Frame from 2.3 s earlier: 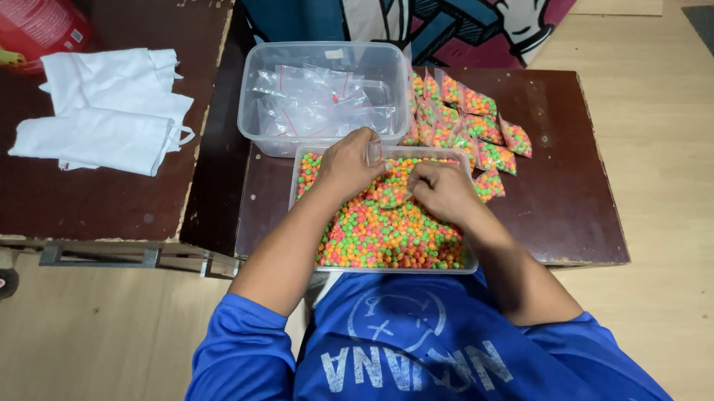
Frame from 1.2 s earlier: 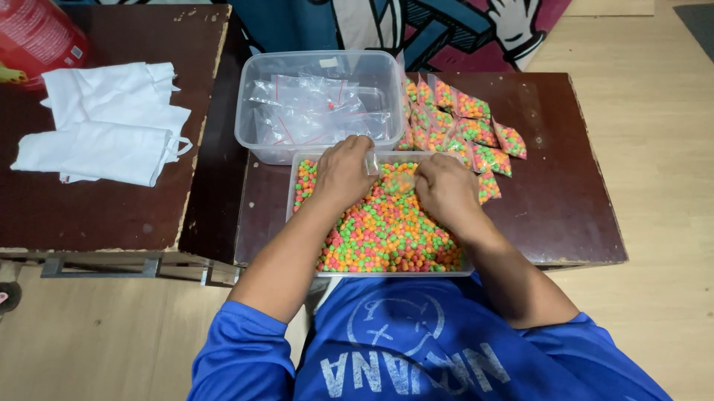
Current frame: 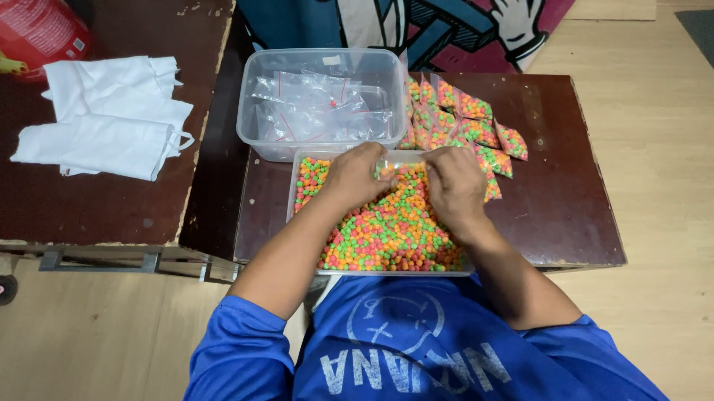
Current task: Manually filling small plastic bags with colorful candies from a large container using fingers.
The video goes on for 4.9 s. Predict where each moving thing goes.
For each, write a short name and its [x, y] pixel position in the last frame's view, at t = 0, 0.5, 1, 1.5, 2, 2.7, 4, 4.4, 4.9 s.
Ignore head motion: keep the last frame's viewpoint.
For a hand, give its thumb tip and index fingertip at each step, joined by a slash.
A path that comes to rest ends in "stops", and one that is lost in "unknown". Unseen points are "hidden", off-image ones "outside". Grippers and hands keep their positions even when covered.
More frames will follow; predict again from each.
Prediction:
clear plastic spoon: [399, 166] [402, 171] [397, 201] [403, 158] [407, 197] [400, 189] [393, 158] [397, 230] [395, 192]
small clear zip bag: [384, 172] [365, 145] [361, 145] [381, 165] [367, 149] [368, 151] [377, 166] [361, 146] [364, 149]
left hand: [392, 185]/[384, 158] [384, 151]/[377, 134] [383, 154]/[374, 133] [388, 178]/[383, 154] [380, 165]/[369, 142] [380, 163]/[371, 143] [387, 179]/[378, 154] [384, 154]/[372, 135] [384, 157]/[371, 137]
right hand: [431, 162]/[422, 159] [421, 174]/[419, 169] [413, 189]/[409, 192] [427, 152]/[421, 150] [427, 189]/[426, 189] [412, 189]/[414, 189] [421, 153]/[419, 151] [410, 221]/[413, 221] [406, 191]/[407, 189]

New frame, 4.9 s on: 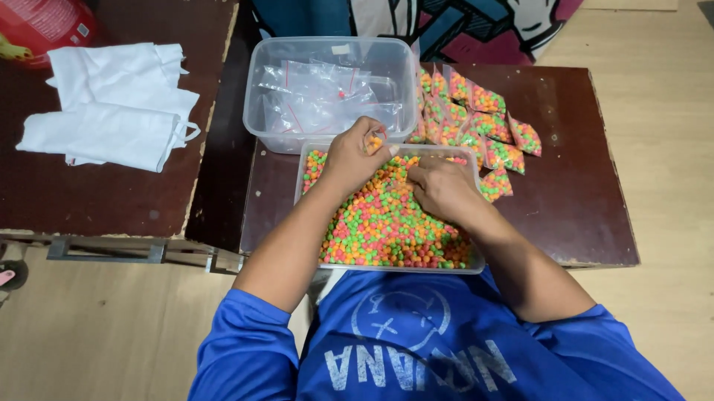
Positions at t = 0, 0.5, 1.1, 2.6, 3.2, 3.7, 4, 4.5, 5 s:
clear plastic spoon: [404, 187] [405, 190] [400, 160] [414, 202] [401, 160] [404, 153] [406, 148] [404, 152] [417, 169]
small clear zip bag: [374, 143] [376, 149] [391, 164] [380, 154] [391, 167] [388, 161] [387, 161] [389, 163] [375, 156]
left hand: [394, 151]/[381, 131] [393, 157]/[383, 136] [399, 176]/[393, 150] [393, 166]/[386, 139] [401, 181]/[396, 151] [399, 176]/[394, 146] [403, 174]/[398, 144] [405, 176]/[400, 147] [390, 146]/[384, 124]
right hand: [414, 187]/[416, 184] [419, 180]/[426, 179] [412, 159]/[419, 154] [425, 188]/[432, 189] [417, 156]/[422, 156] [425, 150]/[422, 159] [443, 141]/[433, 149] [435, 146]/[427, 156] [443, 166]/[436, 164]

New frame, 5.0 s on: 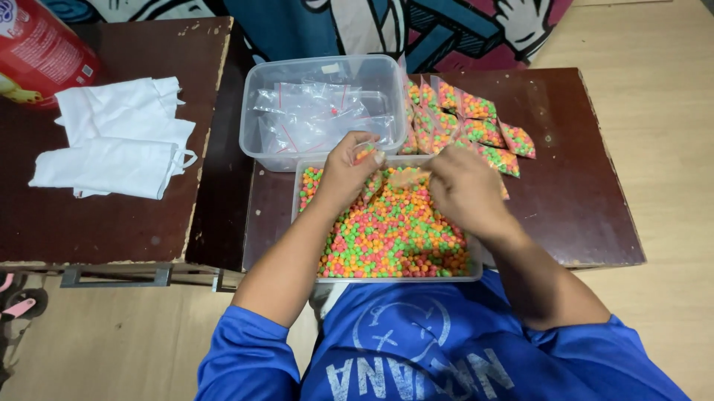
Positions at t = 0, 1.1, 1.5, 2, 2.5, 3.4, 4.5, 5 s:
clear plastic spoon: [409, 177] [408, 156] [421, 183] [420, 210] stops
small clear zip bag: [368, 167] [385, 168] [380, 169] [386, 174] [392, 179] [392, 190] stops
left hand: [381, 157]/[375, 135] [399, 187]/[388, 157] [397, 184]/[390, 155] [402, 189]/[397, 144] [412, 187]/[409, 168] [397, 191]/[399, 185] [397, 190]/[393, 191] [395, 195]/[391, 196]
right hand: [436, 173]/[428, 171] [430, 146]/[438, 149] [446, 174]/[444, 170] [402, 178]/[395, 155] [406, 169]/[405, 171] [404, 175]/[406, 171] [406, 186]/[406, 176] [400, 183]/[399, 167]

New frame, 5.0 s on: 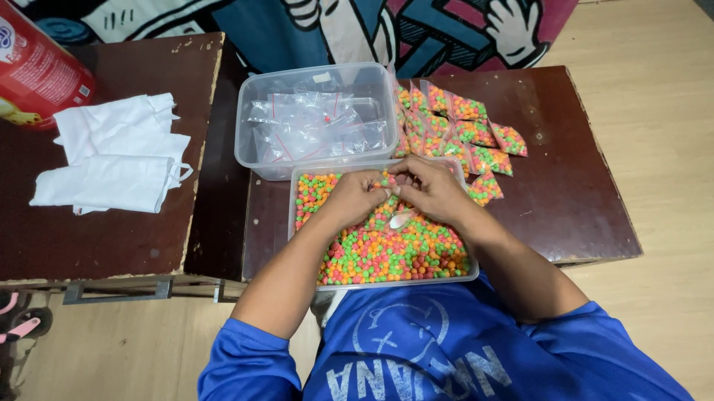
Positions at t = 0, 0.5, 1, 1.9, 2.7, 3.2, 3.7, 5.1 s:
small clear zip bag: [386, 195] [389, 195] [388, 196] [393, 188] [393, 193] [393, 189] [517, 144] [487, 157]
left hand: [388, 201]/[384, 202] [391, 203]/[391, 201] [387, 188]/[389, 182] [380, 176]/[378, 176] [388, 182]/[382, 179] [388, 176]/[385, 175] [382, 169]/[372, 153] [378, 170]/[370, 156]
right hand: [392, 189]/[390, 173] [401, 176]/[397, 170] [395, 185]/[396, 177] [408, 168]/[408, 170] [398, 178]/[402, 179] [399, 176]/[404, 177] [546, 137]/[550, 143] [468, 202]/[480, 167]

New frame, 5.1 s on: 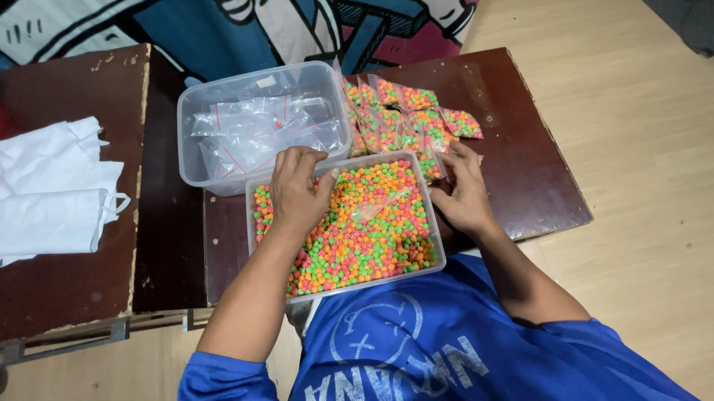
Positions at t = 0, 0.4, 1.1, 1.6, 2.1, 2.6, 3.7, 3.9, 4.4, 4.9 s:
small clear zip bag: hidden hidden hidden hidden hidden [293, 113] [309, 128] [354, 164] [342, 153] [337, 200]
left hand: [335, 171]/[325, 158] [323, 164]/[317, 154] [301, 145]/[299, 145] [269, 126]/[263, 120] [277, 124]/[286, 122] [283, 122]/[282, 121] [302, 127]/[308, 119] [352, 156]/[356, 152] [325, 157]/[329, 156] [338, 192]/[325, 192]
right hand: [430, 191]/[437, 156] [460, 179]/[461, 156] [447, 170]/[460, 140] [449, 183]/[462, 156] [460, 186]/[470, 154] [464, 181]/[472, 154] [426, 174]/[435, 146] [363, 158]/[361, 154] [362, 143]/[366, 119] [343, 179]/[341, 176]

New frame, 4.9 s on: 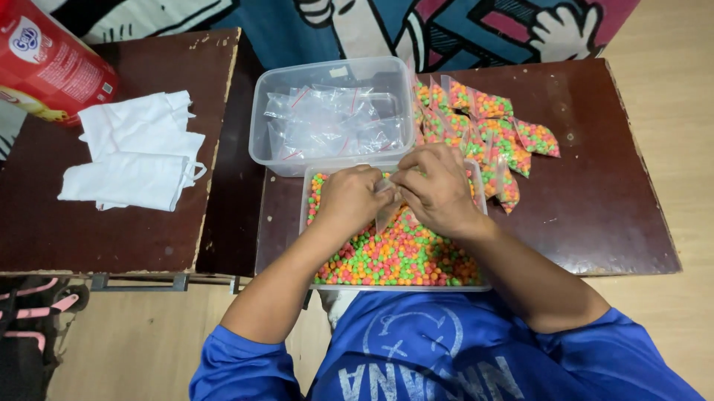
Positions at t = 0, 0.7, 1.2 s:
small clear zip bag: [387, 203] [389, 180] [390, 204]
left hand: [389, 195]/[376, 192] [386, 189]/[378, 158] [388, 180]/[375, 193]
right hand: [397, 183]/[395, 180] [408, 170]/[403, 168] [403, 178]/[400, 177]

